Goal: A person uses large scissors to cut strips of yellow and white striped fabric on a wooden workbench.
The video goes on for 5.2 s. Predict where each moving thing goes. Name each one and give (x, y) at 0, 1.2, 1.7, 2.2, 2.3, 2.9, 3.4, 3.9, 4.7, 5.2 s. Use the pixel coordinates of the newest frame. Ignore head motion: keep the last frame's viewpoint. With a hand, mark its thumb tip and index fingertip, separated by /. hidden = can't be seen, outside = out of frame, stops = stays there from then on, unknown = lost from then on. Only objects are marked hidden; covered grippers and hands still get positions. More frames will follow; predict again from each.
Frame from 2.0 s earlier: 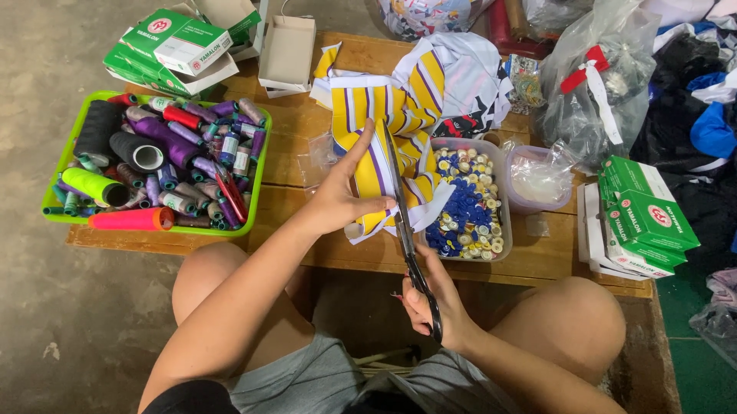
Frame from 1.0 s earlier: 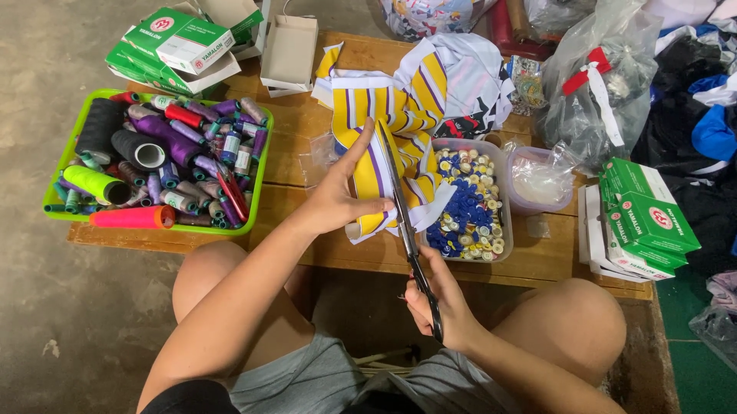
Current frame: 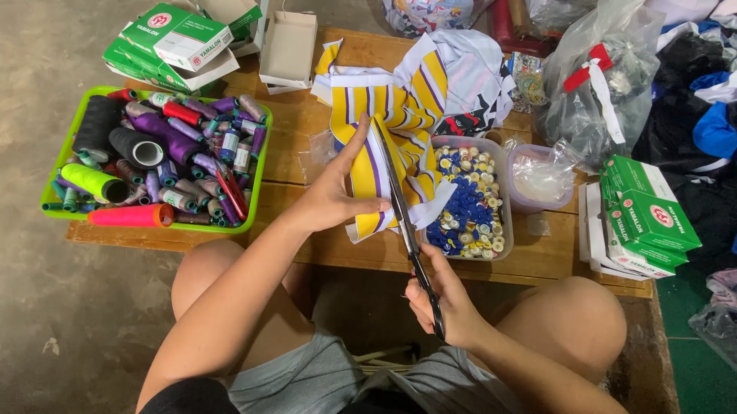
large black-handled scissors: (408, 236) (398, 239) (395, 239) (365, 284) (363, 298) (370, 265) (390, 259) (441, 212) (411, 232) (406, 233)
left hand: (389, 203)/(367, 117) (367, 181)/(351, 102) (336, 144)/(345, 121) (348, 179)/(344, 184) (348, 186)/(344, 187) (360, 157)/(375, 152) (341, 130)/(355, 129) (316, 146)/(341, 133) (335, 136)/(338, 93) (346, 145)/(336, 99)
right hand: (407, 287)/(406, 246) (414, 295)/(398, 257) (404, 285)/(391, 251) (387, 346)/(379, 274) (389, 358)/(374, 286) (383, 323)/(382, 259) (409, 316)/(398, 250) (453, 258)/(442, 222) (434, 274)/(410, 244) (436, 275)/(408, 250)

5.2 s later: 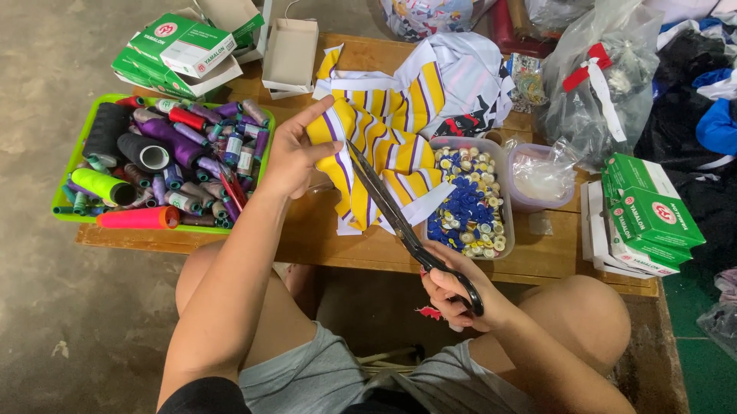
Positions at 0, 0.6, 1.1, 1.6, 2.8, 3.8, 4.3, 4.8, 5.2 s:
left hand: (345, 146)/(335, 101) (377, 176)/(365, 116) (389, 188)/(375, 121) (386, 191)/(372, 121) (363, 161)/(354, 114) (381, 196)/(369, 121) stops
right hand: (434, 273)/(407, 249) (417, 285)/(411, 240) (420, 290)/(413, 240) (416, 289)/(414, 244) (413, 293)/(405, 251) (412, 292)/(410, 248) (409, 288)/(406, 249) stops

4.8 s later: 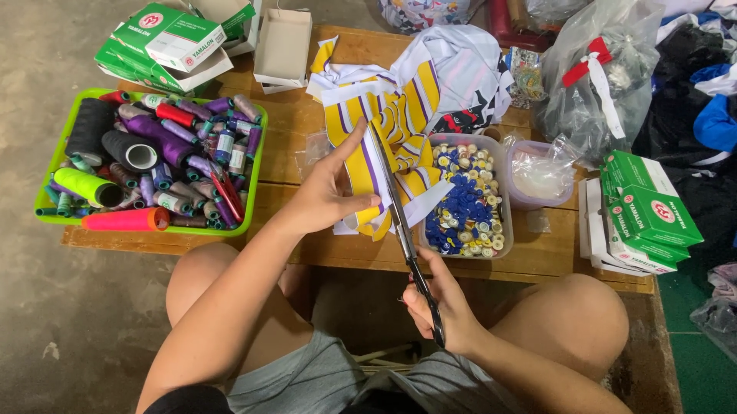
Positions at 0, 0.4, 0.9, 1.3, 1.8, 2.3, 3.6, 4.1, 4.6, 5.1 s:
left hand: (380, 200)/(367, 120) (380, 202)/(366, 119) (380, 202)/(366, 120) (361, 159)/(365, 122) (362, 179)/(354, 106) (376, 196)/(364, 112) (380, 205)/(362, 123) (379, 206)/(363, 124) (363, 173)/(362, 122) (382, 202)/(367, 117)
right hand: (405, 294)/(403, 250) (404, 295)/(402, 253) (402, 292)/(402, 252) (402, 292)/(402, 250) (402, 304)/(397, 258) (406, 301)/(397, 258) (399, 293)/(390, 266) stops

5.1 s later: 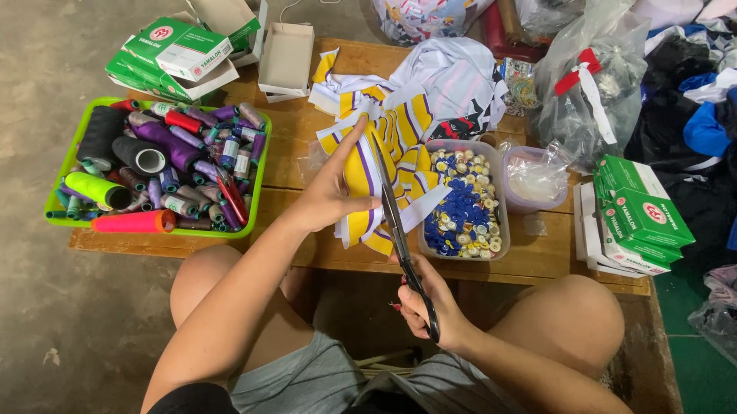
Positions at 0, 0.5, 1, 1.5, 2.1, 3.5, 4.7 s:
right hand: (398, 290)/(389, 262) (399, 291)/(389, 261) (400, 287)/(389, 262) (397, 289)/(388, 263) (396, 289)/(390, 262) (409, 304)/(394, 274) (404, 295)/(393, 268)

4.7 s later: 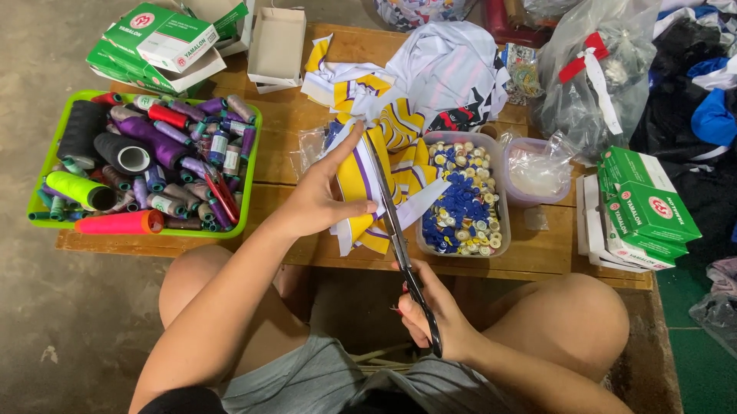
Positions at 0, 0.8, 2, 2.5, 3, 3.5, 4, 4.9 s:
left hand: (377, 207)/(363, 123) (365, 177)/(366, 125) (383, 213)/(362, 118) (381, 212)/(362, 121) (379, 213)/(361, 122) (365, 176)/(359, 124) (375, 197)/(363, 121) (376, 202)/(363, 125)
right hand: (399, 300)/(389, 271) (398, 297)/(389, 269) (405, 310)/(389, 268) (403, 306)/(389, 270) (405, 309)/(391, 271) (408, 314)/(391, 268) (406, 315)/(390, 269) (399, 310)/(389, 275)

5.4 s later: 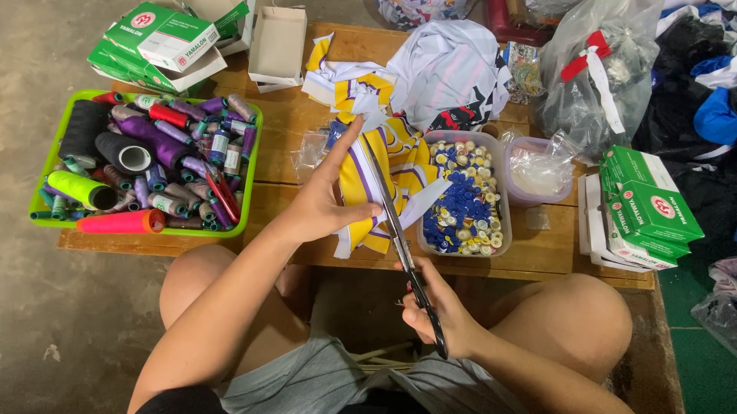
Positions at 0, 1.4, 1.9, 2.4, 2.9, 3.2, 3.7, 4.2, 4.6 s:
left hand: (381, 210)/(362, 121) (358, 169)/(359, 134) (354, 173)/(351, 128) (356, 172)/(353, 129) (364, 183)/(365, 142) (355, 162)/(360, 138) (361, 170)/(358, 147) (367, 176)/(366, 137) (369, 186)/(361, 127)

